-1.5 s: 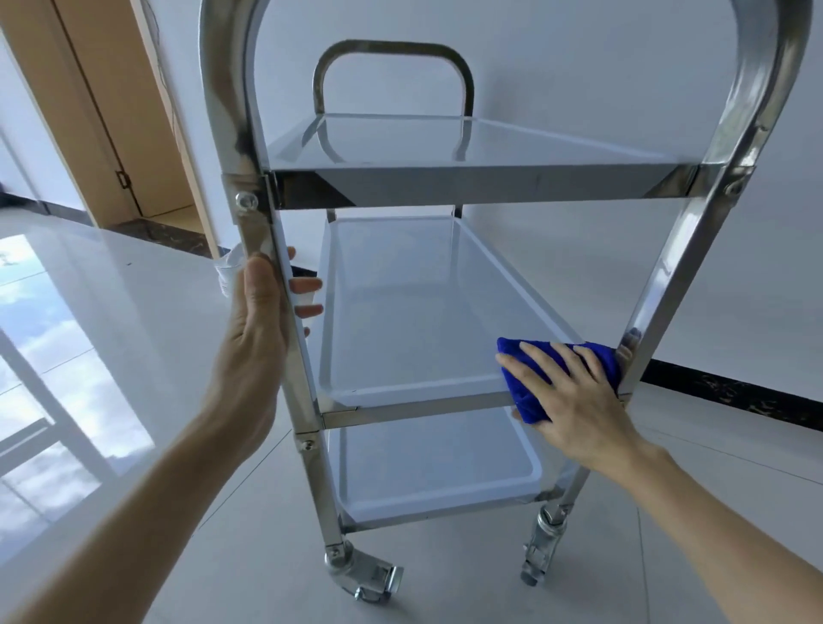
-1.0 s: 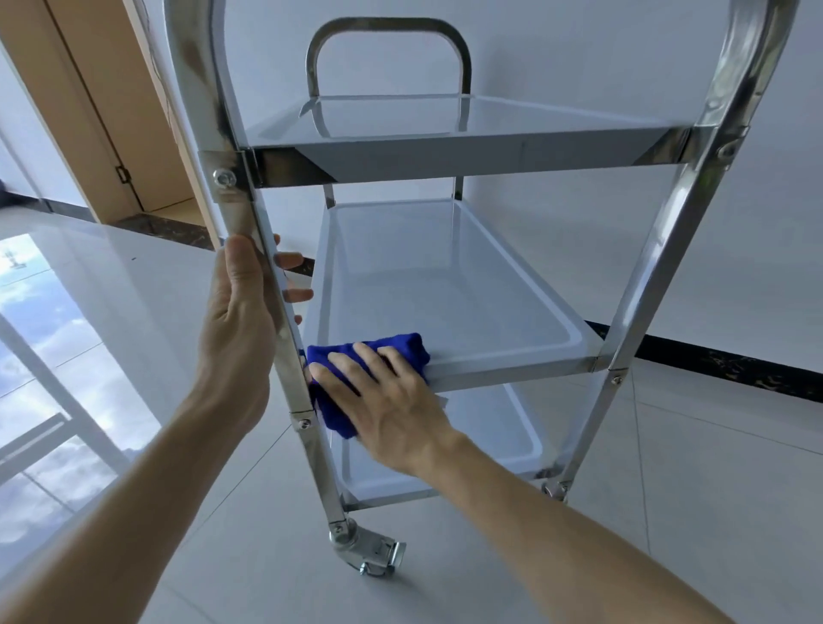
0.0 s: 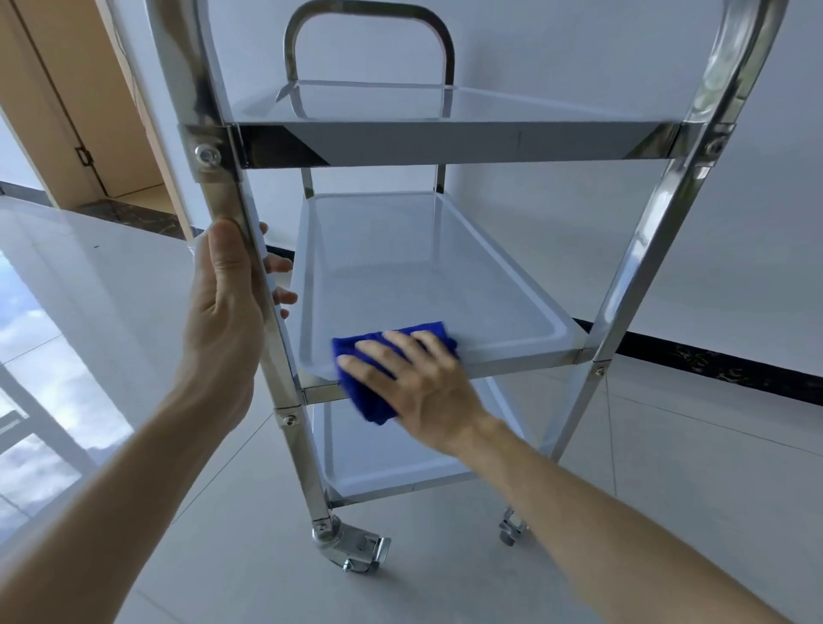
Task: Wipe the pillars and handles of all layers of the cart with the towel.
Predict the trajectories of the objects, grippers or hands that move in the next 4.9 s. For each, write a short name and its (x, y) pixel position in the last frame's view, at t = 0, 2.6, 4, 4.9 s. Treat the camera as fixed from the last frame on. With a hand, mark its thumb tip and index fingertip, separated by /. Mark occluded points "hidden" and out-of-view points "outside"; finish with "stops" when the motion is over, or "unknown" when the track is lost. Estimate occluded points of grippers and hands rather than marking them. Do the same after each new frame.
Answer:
blue towel: (390, 365) (493, 459) (668, 202) (649, 239)
three-tier steel cart: (411, 277) (412, 304) (411, 274) (418, 275)
left hand: (218, 222)/(266, 228) (312, 394)/(299, 390) (399, 434)/(430, 372) (377, 392)/(425, 367)
right hand: (393, 383)/(355, 351) (505, 483)/(467, 431) (662, 154)/(725, 104) (644, 201)/(682, 172)

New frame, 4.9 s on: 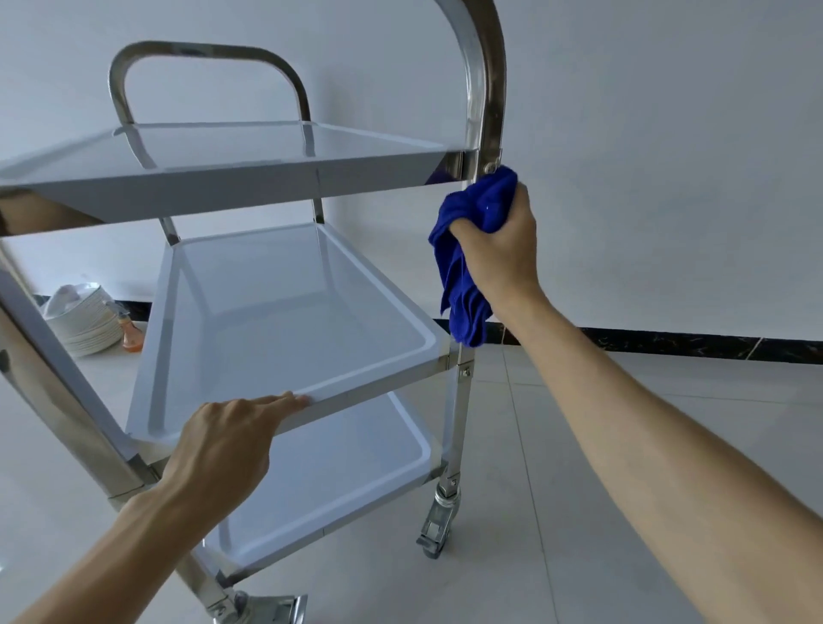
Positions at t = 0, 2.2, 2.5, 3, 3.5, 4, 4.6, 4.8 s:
blue towel: (469, 251) (391, 569) (434, 490) (424, 371) (402, 394) (400, 410) (490, 408) (516, 422)
three-tier steel cart: (276, 315) (316, 326) (317, 324) (313, 328) (311, 324) (366, 319) (433, 317) (447, 314)
left hand: (251, 446)/(299, 407) (180, 412)/(227, 393) (245, 282)/(321, 304) (244, 304)/(318, 330) (113, 334)/(219, 370) (23, 292)/(139, 325) (59, 259)/(148, 292) (89, 244)/(171, 283)
right hand: (456, 219)/(480, 191) (393, 565)/(391, 538) (427, 464)/(426, 450) (409, 335)/(417, 342) (392, 343)/(394, 356) (405, 361)/(398, 375) (501, 362)/(494, 375) (513, 376)/(510, 390)

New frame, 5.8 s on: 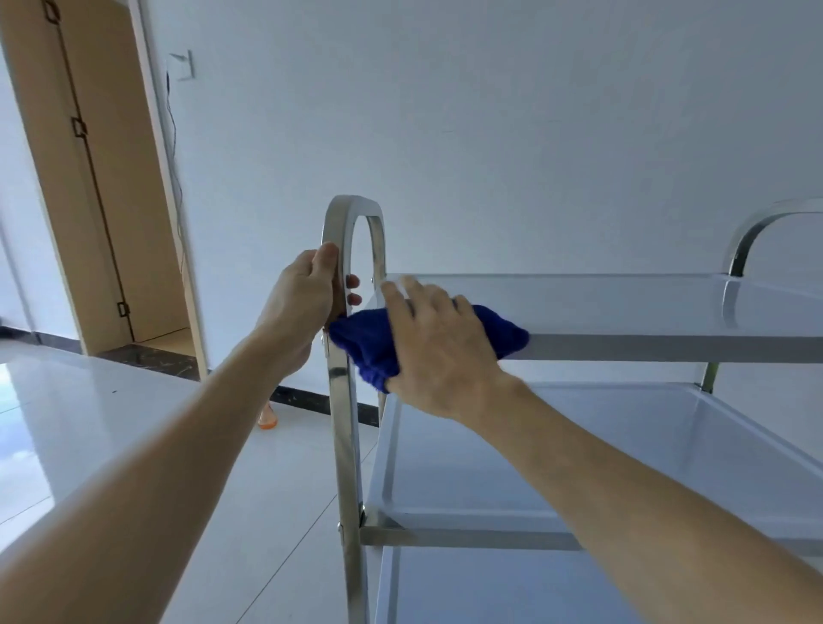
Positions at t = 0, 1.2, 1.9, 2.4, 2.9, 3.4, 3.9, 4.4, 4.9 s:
blue towel: (418, 341) (441, 343) (631, 347) (628, 350) (724, 355) outside outside (808, 562) (671, 545)
three-tier steel cart: (585, 450) (599, 455) (573, 460) (548, 465) (543, 458) (535, 457) stops
left hand: (326, 241)/(349, 257) (315, 239)/(336, 256) (408, 268)/(425, 249) (460, 306)/(463, 315) (451, 306)/(461, 314) (448, 305)/(458, 316) (507, 416)/(518, 401) (518, 560)/(523, 521) (505, 546)/(523, 520)
right hand: (378, 365)/(388, 282) (431, 363)/(412, 310) (609, 353)/(591, 314) (612, 364)/(590, 318) (681, 370)/(677, 318) (800, 383)/(792, 323) outside outside/(771, 522) (665, 603)/(645, 525)

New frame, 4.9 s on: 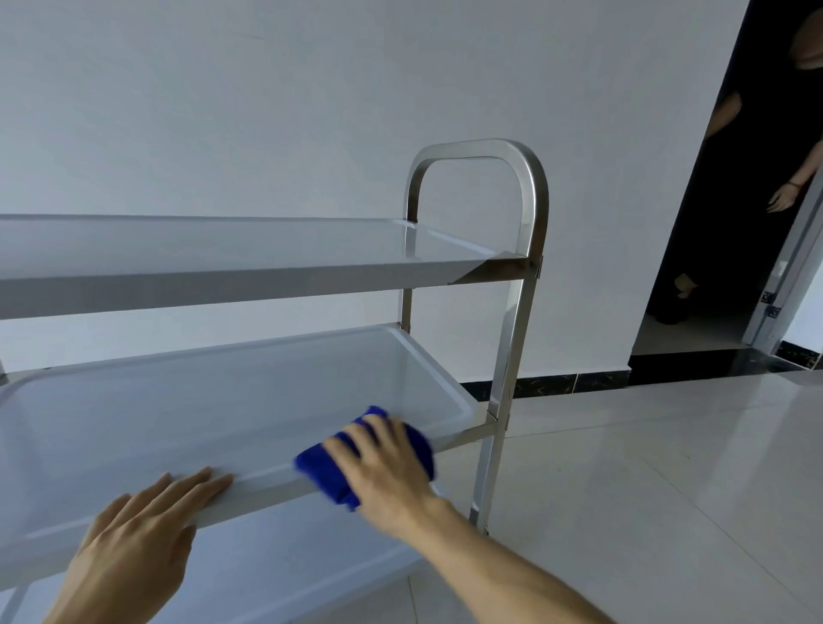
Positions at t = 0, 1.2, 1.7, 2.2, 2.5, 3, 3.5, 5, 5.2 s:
blue towel: (363, 458) (299, 481) (321, 481) (126, 544) outside (113, 544) outside outside outside
three-tier steel cart: (212, 412) (212, 412) (212, 412) (226, 423) (230, 421) (235, 418) (240, 416) (177, 438) (189, 426)
left hand: (180, 538)/(216, 495) (258, 526)/(272, 483) (354, 480)/(332, 433) (153, 550)/(157, 479) (37, 598)/(38, 508) (143, 556)/(156, 476) outside outside outside
right hand: (359, 510)/(340, 450) (311, 523)/(291, 431) (390, 425)/(364, 427) (343, 431)/(340, 426) (342, 434)/(335, 432) (343, 436)/(335, 429) (342, 433)/(333, 426) outside outside

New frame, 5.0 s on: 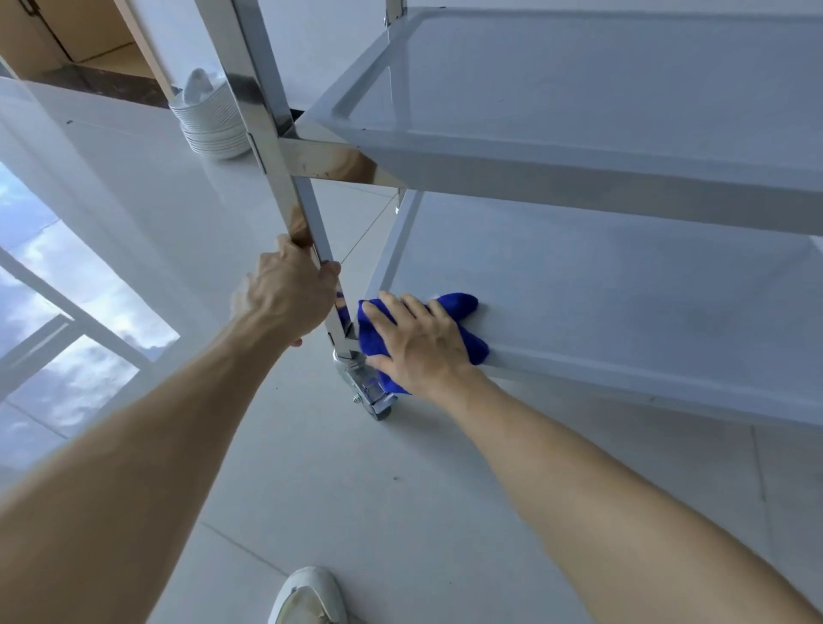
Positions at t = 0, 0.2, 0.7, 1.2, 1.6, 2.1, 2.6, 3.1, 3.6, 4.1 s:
blue towel: (418, 338) (518, 358) (480, 351) (729, 402) (611, 376) outside outside outside outside outside
three-tier steel cart: (604, 129) (618, 118) (635, 123) (635, 123) (635, 123) (635, 123) (635, 123) (677, 125) (735, 114) (778, 103)
left hand: (333, 256)/(300, 260) (334, 257)/(305, 261) (404, 327)/(421, 316) (479, 355)/(512, 324) (507, 370)/(555, 332) (513, 368)/(558, 336) outside outside outside outside
right hand: (369, 361)/(373, 305) (477, 376)/(475, 325) (452, 384)/(453, 324) (702, 405)/(694, 358) (621, 417)/(609, 336) outside outside outside outside outside

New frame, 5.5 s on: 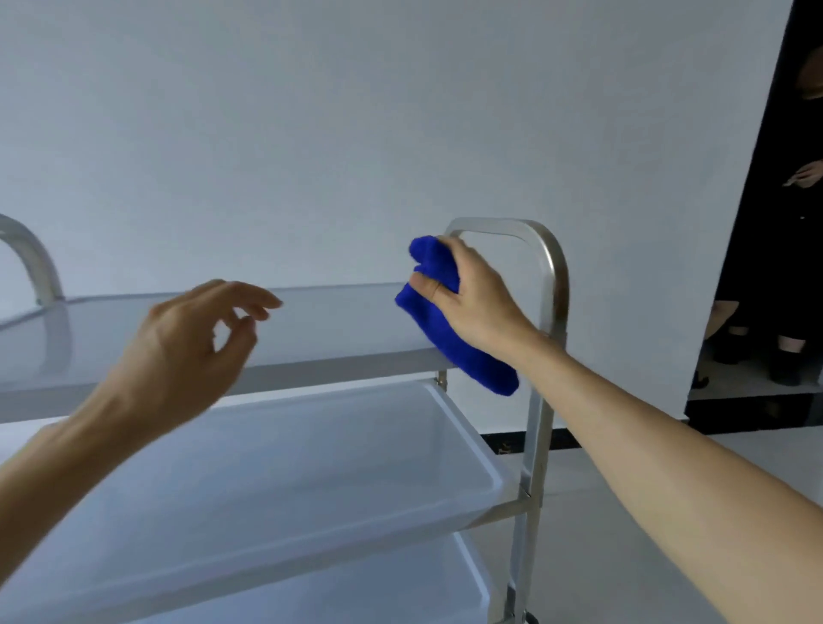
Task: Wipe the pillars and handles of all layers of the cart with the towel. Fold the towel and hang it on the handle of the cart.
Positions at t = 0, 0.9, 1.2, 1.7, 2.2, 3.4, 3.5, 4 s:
blue towel: (447, 315) (335, 337) (335, 337) (335, 337) (335, 337) (321, 300) (317, 284) (300, 141)
three-tier steel cart: (244, 476) (232, 454) (241, 426) (273, 338) (276, 318) (292, 262) stops
left hand: (243, 321)/(276, 311) (146, 323)/(176, 319) (163, 313)/(190, 325) (219, 309)/(227, 314) (236, 297)/(242, 302) (286, 246)/(281, 252) (289, 221)/(287, 230) (259, 42)/(263, 48)
right hand: (415, 273)/(424, 246) (352, 315)/(346, 331) (354, 310)/(346, 321) (359, 283)/(360, 292) (367, 291)/(371, 295) (312, 264)/(336, 263) (294, 236)/(325, 242) (294, 91)/(307, 88)

